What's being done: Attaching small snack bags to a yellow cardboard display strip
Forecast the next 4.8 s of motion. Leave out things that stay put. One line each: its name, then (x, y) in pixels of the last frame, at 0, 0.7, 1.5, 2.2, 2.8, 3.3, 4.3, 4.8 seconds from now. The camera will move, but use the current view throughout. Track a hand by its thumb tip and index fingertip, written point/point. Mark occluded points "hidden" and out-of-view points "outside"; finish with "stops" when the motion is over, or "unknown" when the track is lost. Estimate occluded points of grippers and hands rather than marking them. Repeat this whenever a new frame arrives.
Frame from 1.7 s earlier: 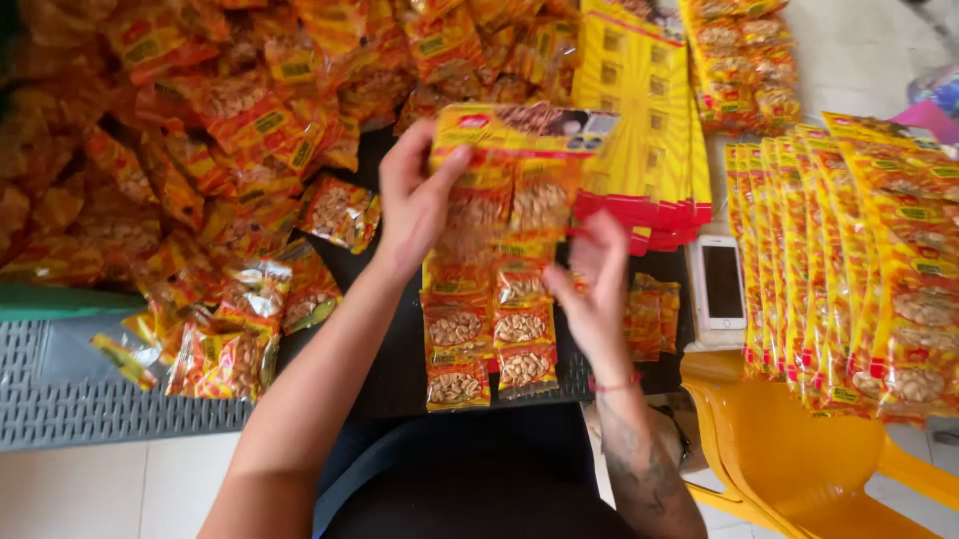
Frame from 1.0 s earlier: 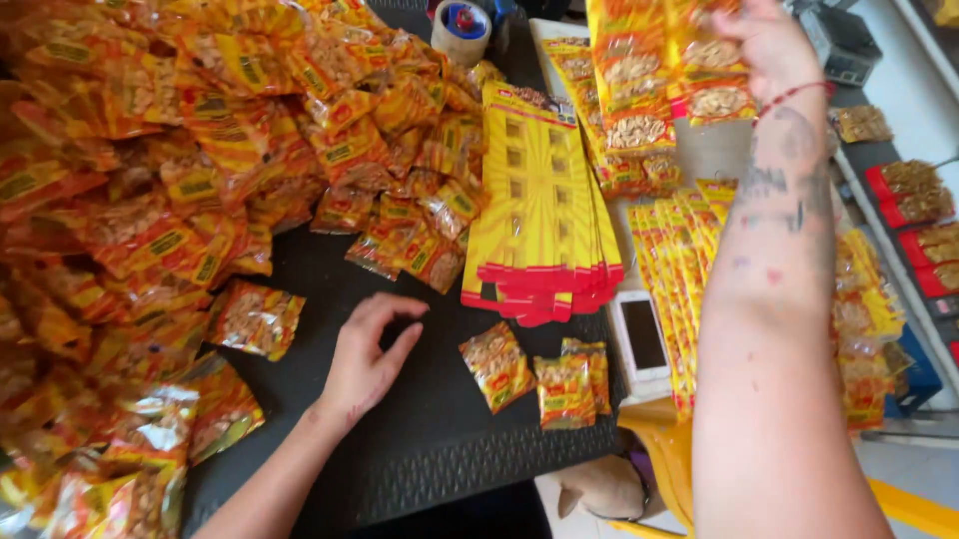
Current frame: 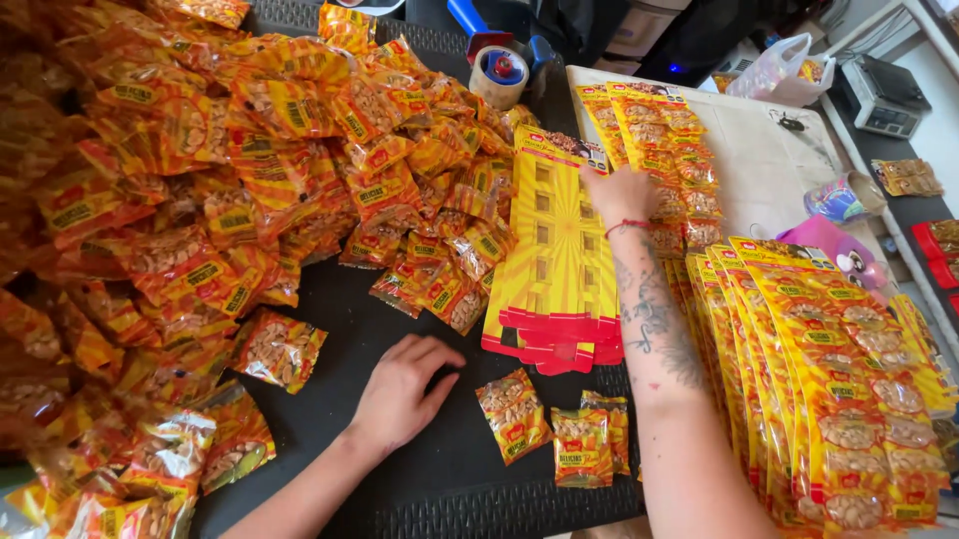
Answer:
yellow cardboard display strip: (562, 240) (753, 237) (350, 424) stops
small orange peanut bag: hidden hidden (274, 519) outside outside outside stops
left hand: (457, 375)/(462, 365) (521, 356)/(509, 299) (329, 524)/(339, 519) (339, 524)/(313, 529) (167, 327)/(166, 293) (249, 439)/(217, 479) (333, 467)/(327, 445) (266, 363)/(282, 346)
right hand: (579, 161)/(606, 198) (881, 271)/(837, 231) (344, 458)/(337, 416) (358, 525)/(359, 515) outside (300, 453)/(315, 452) (367, 475)/(379, 471) (341, 472)/(339, 447)

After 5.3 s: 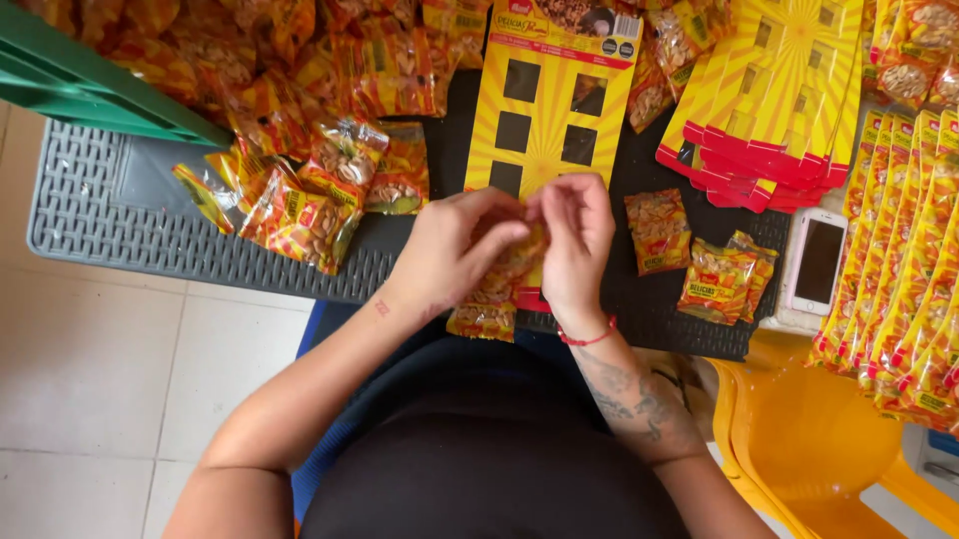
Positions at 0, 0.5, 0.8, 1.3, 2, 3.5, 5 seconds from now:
small orange peanut bag: (512, 252) (497, 187) (501, 216) (500, 196) (507, 215) stops
small orange peanut bag: hidden hidden hidden hidden (495, 148) (504, 114) hidden
left hand: (529, 229)/(522, 219) (500, 166)/(497, 124) (524, 183)/(526, 143) (431, 84)/(437, 36) (471, 121)/(463, 114) (518, 171)/(461, 148) (475, 157)/(446, 112)
right hand: (551, 189)/(552, 194) (555, 173)/(584, 173) (534, 180)/(562, 167) (481, 217)/(496, 190) (488, 181)/(516, 128) (502, 87)/(520, 64) (574, 123)/(602, 89)

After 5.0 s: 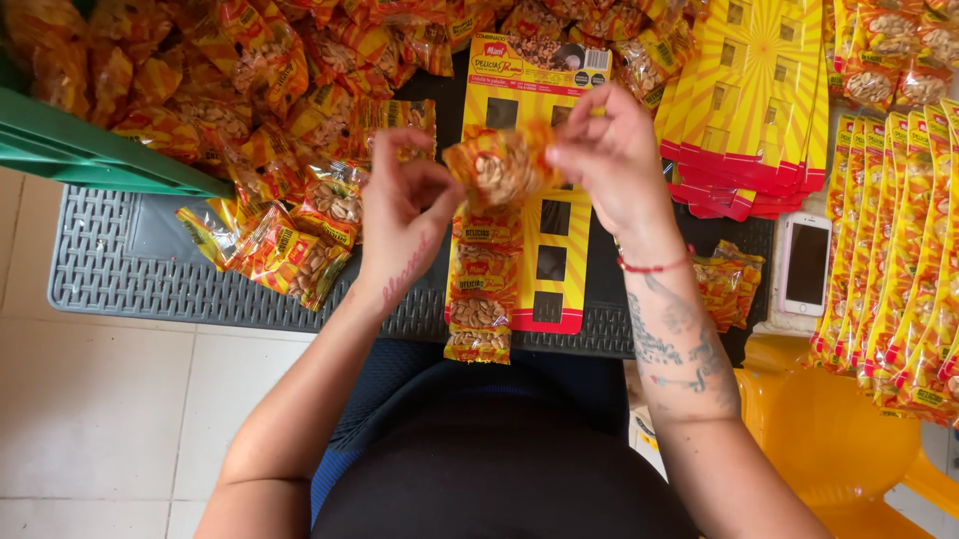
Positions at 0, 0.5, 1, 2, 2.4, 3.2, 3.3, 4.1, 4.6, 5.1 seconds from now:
small orange peanut bag: (502, 162) (502, 141) (498, 121) stops
small orange peanut bag: hidden hidden hidden (571, 359) (555, 322) (560, 336) stops
small orange peanut bag: hidden hidden hidden hidden hidden (559, 273) (561, 290) (575, 334) (559, 281) (562, 280)
small orange peanut bag: hidden hidden hidden (548, 82) (548, 82) (548, 82) (548, 82) (548, 82) (557, 43) (611, 181)
left hand: (458, 191)/(428, 153) (487, 120)/(504, 92) (430, 16)/outside (548, 347)/(550, 357) (530, 290)/(519, 283) (558, 281)/(533, 269) (550, 326)/(524, 287) (538, 301)/(627, 271) (545, 130)/(555, 69) (632, 234)/(591, 148)
right hand: (550, 153)/(572, 121) (516, 124)/(524, 118) (487, 179)/(528, 111) (569, 396)/(595, 326) (565, 277)/(584, 272) (575, 252)/(581, 228) (600, 248)/(610, 243) (575, 323)/(601, 294) (524, 316)/(537, 254) (635, 148)/(635, 142)

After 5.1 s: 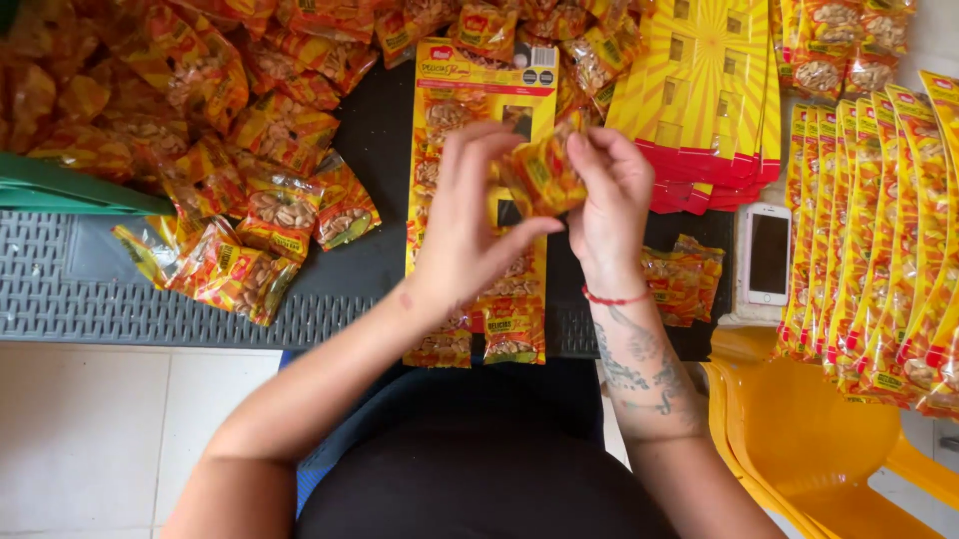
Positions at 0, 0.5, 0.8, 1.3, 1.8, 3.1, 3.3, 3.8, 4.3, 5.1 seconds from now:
yellow cardboard display strip: (482, 187) (482, 187) (482, 187) (482, 187) (482, 187) (482, 187) (482, 187) (482, 187) (482, 187) (510, 199)
small orange peanut bag: (542, 174) (522, 247) (499, 226) (506, 224) (506, 224) (506, 224) (506, 224) (506, 224) (506, 224) hidden
small orange peanut bag: hidden hidden hidden (325, 26) (467, 193) (515, 179) (512, 172) hidden hidden hidden
small orange peanut bag: hidden hidden hidden hidden hidden outside (334, 57) (500, 194) (516, 126) hidden
left hand: (565, 226)/(519, 141) (483, 307)/(468, 271) (390, 181)/(377, 150) (315, 39)/(262, 15) (439, 196)/(405, 180) (288, 21)/(302, 17) (317, 137)/(336, 123) (493, 185)/(490, 181) (471, 71)/(426, 28) (369, 10)/(369, 27)
right hand: (574, 141)/(575, 135) (521, 216)/(528, 199) (481, 219)/(492, 184) (503, 242)/(511, 217) (484, 275)/(481, 215) (483, 198)/(490, 164) (416, 140)/(380, 128) (508, 169)/(522, 151) (493, 146)/(502, 114) (548, 202)/(578, 163)

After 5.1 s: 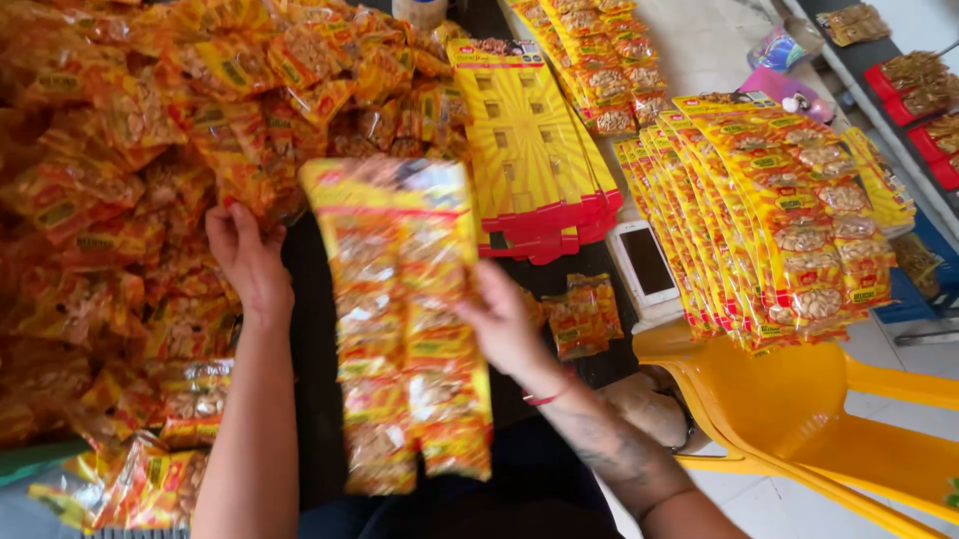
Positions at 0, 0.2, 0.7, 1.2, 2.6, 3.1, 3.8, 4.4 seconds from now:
yellow cardboard display strip: (405, 314) (558, 97) outside (610, 46) (615, 75) stops
yellow cardboard display strip: (524, 135) (524, 135) (524, 135) (524, 135) (521, 110) (524, 118) (175, 207) (310, 287)
small orange peanut bag: (255, 187) (293, 192) (319, 196) (317, 213) (317, 213) (317, 213) hidden hidden
left hand: (240, 204)/(245, 215) (289, 205)/(253, 199) (340, 201)/(327, 180) (603, 32)/(570, 78) (571, 160)/(546, 135) (525, 135)/(524, 152) (294, 296)/(308, 313) (419, 364)/(392, 312)
right hand: (443, 301)/(456, 259) (597, 139)/(638, 77) outside (622, 56)/(639, 44) (569, 146)/(568, 111) (555, 202)/(579, 147) (460, 223)/(477, 192) (450, 264)/(461, 246)

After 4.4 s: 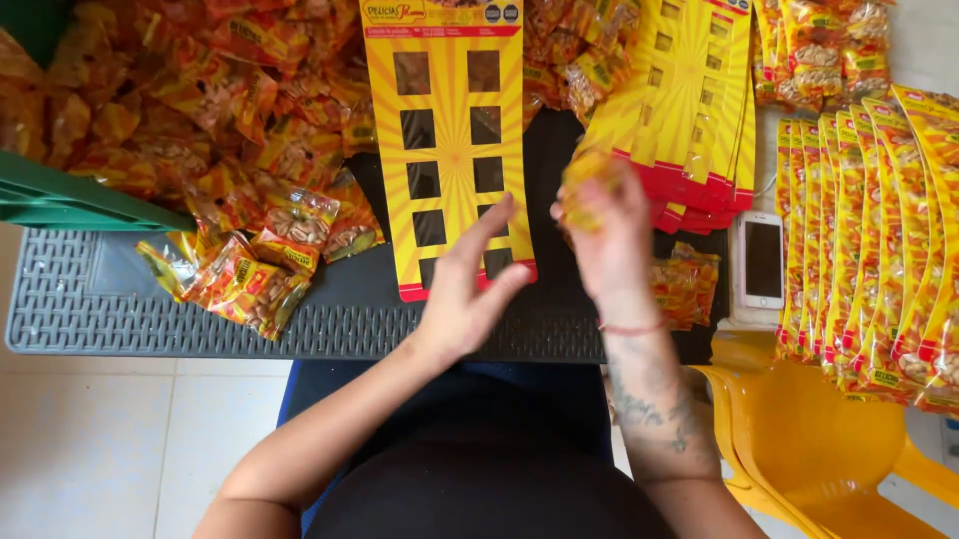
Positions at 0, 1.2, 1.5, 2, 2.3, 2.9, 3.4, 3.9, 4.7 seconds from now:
yellow cardboard display strip: (453, 147) (428, 156) stops
small orange peanut bag: (589, 192) (431, 271) (395, 283) stops
small orange peanut bag: hidden (589, 66) (549, 144) (439, 250) (438, 269) (434, 262) (432, 271) (429, 282) (429, 282)
small orange peanut bag: hidden hidden hidden hidden hidden (532, 90) (466, 235) (423, 225) hidden
left hand: (528, 266)/(514, 206) (483, 325)/(468, 278) (482, 257)/(467, 209) (405, 271)/(415, 277) (424, 248)/(413, 256) (466, 285)/(461, 250) (478, 255)/(477, 234) (399, 253)/(395, 263) (448, 184)/(457, 170)
right hand: (583, 181)/(599, 167) (606, 67)/(598, 61) (588, 133)/(574, 134) (469, 282)/(492, 236) (449, 251)/(463, 227) (533, 98)/(530, 92) (478, 225)/(479, 193) (415, 197)/(429, 165) (440, 251)/(442, 247)

